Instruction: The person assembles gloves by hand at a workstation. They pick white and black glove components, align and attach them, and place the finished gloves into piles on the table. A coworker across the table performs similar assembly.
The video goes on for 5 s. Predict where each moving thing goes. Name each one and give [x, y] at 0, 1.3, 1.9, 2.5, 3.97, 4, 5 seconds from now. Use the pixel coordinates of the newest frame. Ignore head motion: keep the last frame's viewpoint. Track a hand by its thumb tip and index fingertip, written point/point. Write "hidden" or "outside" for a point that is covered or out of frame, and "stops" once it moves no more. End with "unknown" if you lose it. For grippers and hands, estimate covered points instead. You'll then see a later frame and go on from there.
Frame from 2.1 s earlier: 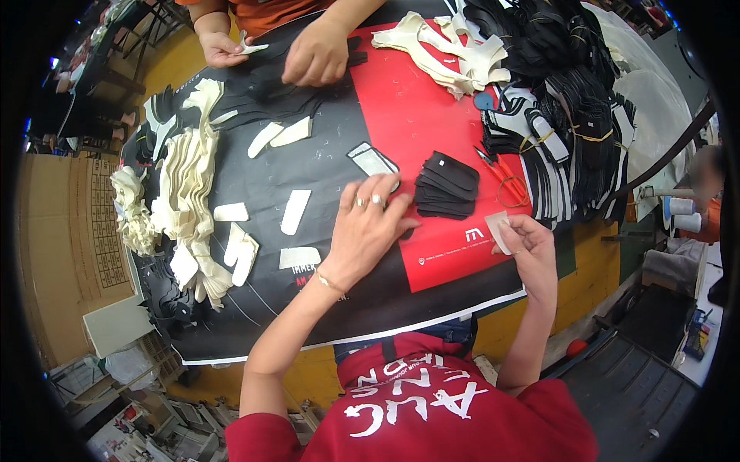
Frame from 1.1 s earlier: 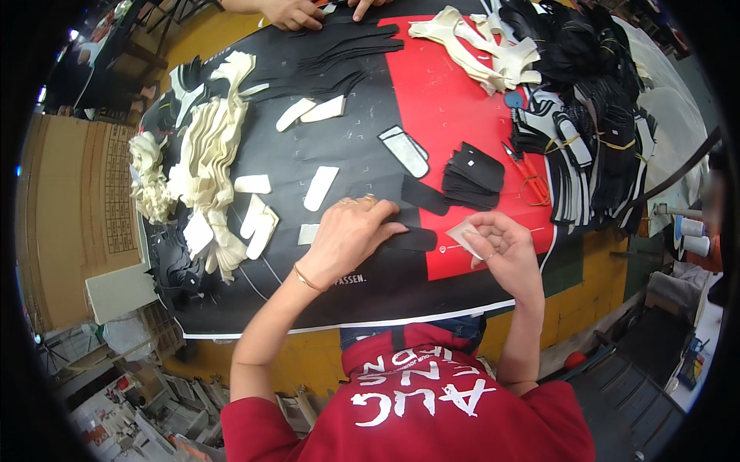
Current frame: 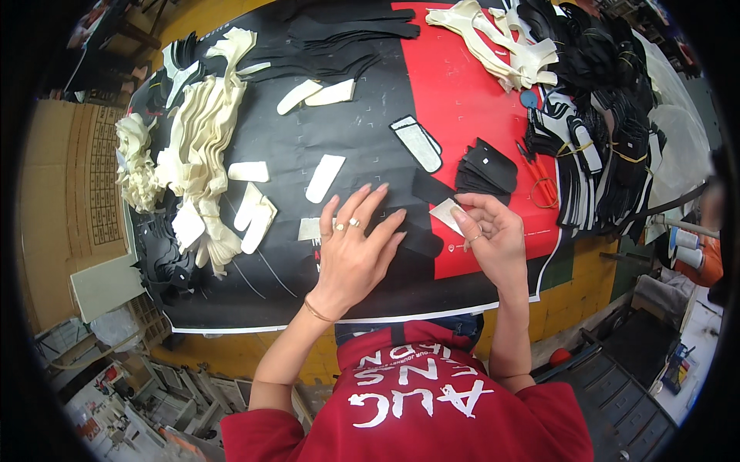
white glove tab: [450, 215] [499, 223] [499, 234] hidden [418, 236] stops
left hand: [395, 237]/[399, 217] [495, 94]/[487, 82] [452, 179]/[461, 164] [457, 155]/[466, 148] [384, 266]/[387, 249] [384, 266]/[387, 249] [399, 267]/[394, 238]
right hand: [458, 213]/[456, 200] [511, 221]/[514, 205] [507, 232]/[507, 215] [396, 215]/[393, 206] [417, 227]/[415, 223] [417, 226]/[415, 223] [430, 230]/[445, 204]

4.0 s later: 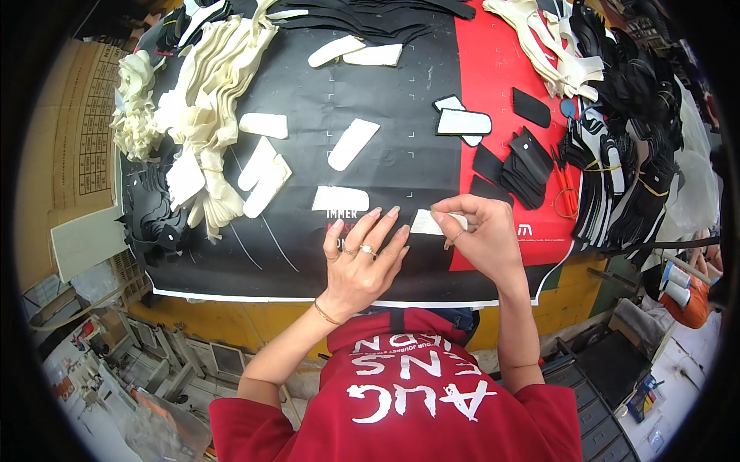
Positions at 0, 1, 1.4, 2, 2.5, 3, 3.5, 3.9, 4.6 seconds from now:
white glove tab: [437, 223] [438, 223] [435, 223] [432, 216] [439, 221] [438, 235] [447, 280] [439, 258] [450, 113]
black glove tab: [437, 234] [439, 233] [436, 233] [432, 222] [440, 230] [440, 239] [457, 277] [440, 258] [448, 123]
white glove tab: [341, 199] [341, 199] [341, 199] [341, 199] [341, 199] [341, 199] [341, 199] [341, 199] [360, 197]
left hand: [395, 249]/[402, 230] [410, 251]/[412, 221] [405, 249]/[409, 220] [403, 246]/[405, 220] [403, 241]/[413, 219] [422, 237]/[425, 214] [426, 280]/[433, 270] [431, 261]/[430, 252] [356, 204]/[345, 180]
right hand: [439, 212]/[436, 209] [452, 218]/[470, 195] [451, 218]/[474, 199] [416, 258]/[431, 215] [443, 248]/[469, 221] [444, 243]/[462, 234] [458, 280]/[490, 275] [444, 268]/[460, 257] [477, 130]/[490, 112]

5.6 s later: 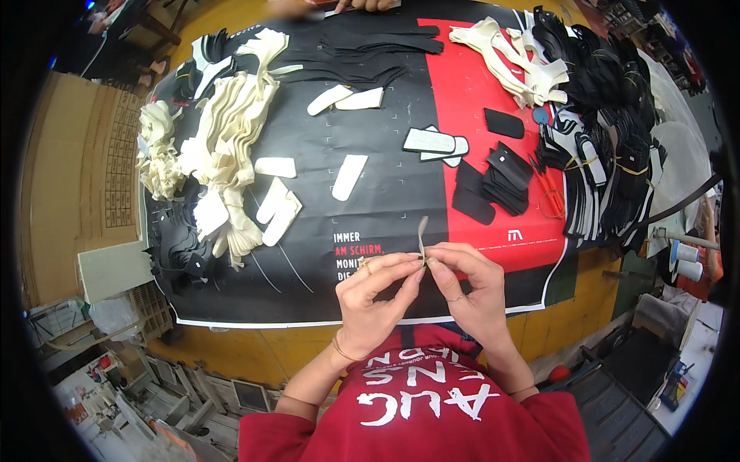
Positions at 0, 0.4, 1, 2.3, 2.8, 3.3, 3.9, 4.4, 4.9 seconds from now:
white glove tab: [423, 240] [423, 246] [416, 253] [562, 240] [483, 247] [513, 249] [546, 240] stops
black tab bunch with sticker: [511, 163] [511, 163] [511, 163] [511, 163] [511, 163] [511, 163] [514, 153] [507, 129] [507, 129]
left hand: [416, 273]/[416, 262] [417, 275]/[419, 265] [413, 283]/[418, 278] [440, 311]/[428, 311] [443, 284]/[440, 249] [492, 238]/[501, 225] [489, 144]/[498, 131] [496, 192]/[501, 166] [497, 173]/[504, 150]
right hand: [434, 266]/[429, 251] [434, 269]/[432, 252] [428, 278]/[430, 263] [576, 243]/[561, 242] [462, 277]/[470, 266] [509, 248]/[509, 236] [538, 244]/[539, 226] [537, 244]/[536, 228] [537, 244]/[533, 231]

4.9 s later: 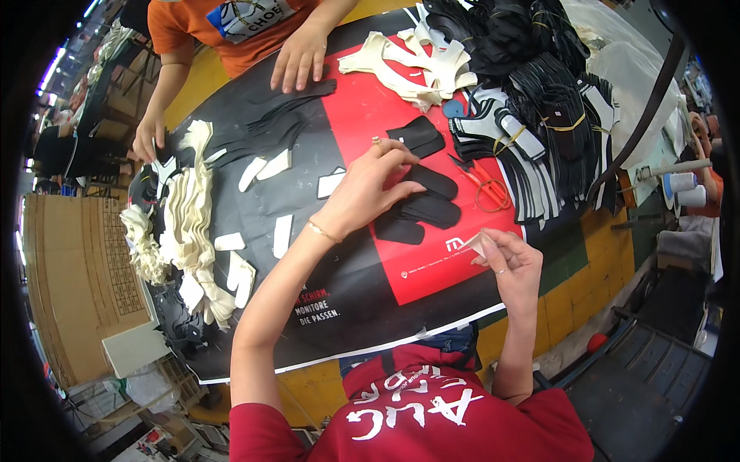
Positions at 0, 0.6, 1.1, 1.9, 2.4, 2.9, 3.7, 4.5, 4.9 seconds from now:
white glove tab: [476, 243] [476, 242] [424, 258] [374, 266] [374, 256] [369, 258] [369, 258] [365, 261] [361, 260]
black glove tab: hidden [418, 210] [335, 293] [370, 282] [368, 270] stops
left hand: [418, 188]/[419, 162] [401, 201]/[414, 190] [341, 293]/[340, 279] [351, 293]/[345, 272] [353, 296]/[347, 274] [351, 297]/[347, 274] stops
right hand: [487, 244]/[481, 231] [483, 241]/[477, 231] [424, 257]/[418, 246] [362, 263]/[360, 255] [359, 253]/[368, 252] [354, 255]/[365, 256] [358, 255]/[364, 255] [371, 256]/[375, 230] [372, 252]/[384, 227]

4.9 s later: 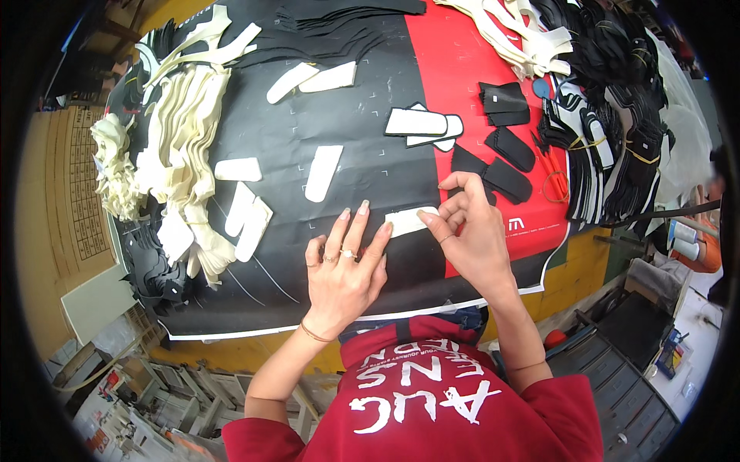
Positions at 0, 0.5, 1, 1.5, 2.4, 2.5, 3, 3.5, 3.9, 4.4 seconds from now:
white glove tab: [410, 219] [410, 220] [411, 215] [410, 217] [433, 115] stops
black glove tab: [413, 232] [412, 232] [412, 230] [412, 228] [435, 127] stops
white glove tab: [324, 173] [324, 173] [324, 173] [324, 173] [324, 173] [324, 172] [391, 228] [405, 253] [423, 267] [414, 269]
left hand: [374, 257]/[387, 225] [373, 257]/[386, 225] [373, 256]/[381, 225] [373, 253]/[384, 220] [322, 208]/[307, 187] [320, 199]/[311, 185] [374, 255]/[376, 245] [381, 271]/[384, 267] [394, 285]/[397, 279] [384, 288]/[390, 281]
right hand: [425, 212]/[445, 187] [426, 213]/[449, 196] [383, 269]/[394, 219] [448, 230]/[469, 200] [448, 149]/[464, 125] [441, 182]/[450, 163] [389, 267]/[393, 255] [416, 256]/[425, 245] [428, 271]/[445, 242] [519, 230]/[526, 231]

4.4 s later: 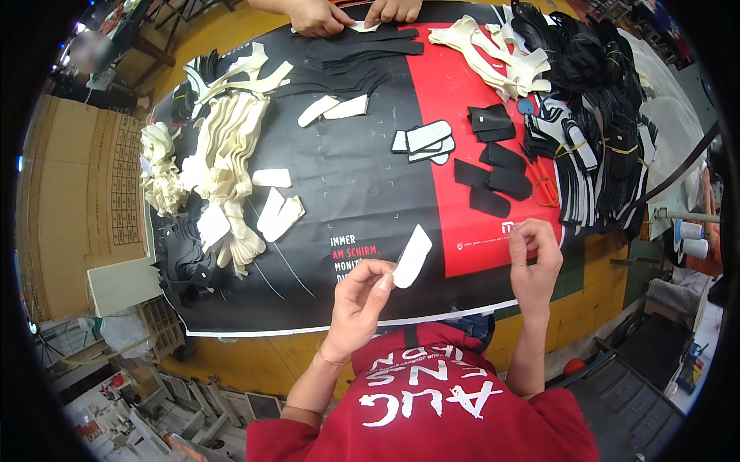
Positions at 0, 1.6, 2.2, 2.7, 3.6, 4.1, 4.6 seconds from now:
white glove tab: [412, 256] [323, 168] stops
white glove tab: hidden [355, 257] [376, 259] [302, 229] stops
white glove tab: hidden [363, 251] [438, 229] [441, 228] [429, 253] stops
left hand: [388, 279]/[394, 273] [342, 272]/[349, 276] [359, 271]/[361, 275] [333, 258]/[318, 253] [413, 270]/[415, 256] [416, 269]/[420, 259] [418, 271]/[420, 257]
right hand: [510, 230]/[518, 232] [377, 298]/[390, 260] [459, 229]/[448, 228] [459, 236]/[449, 230] [436, 274]/[434, 262] stops

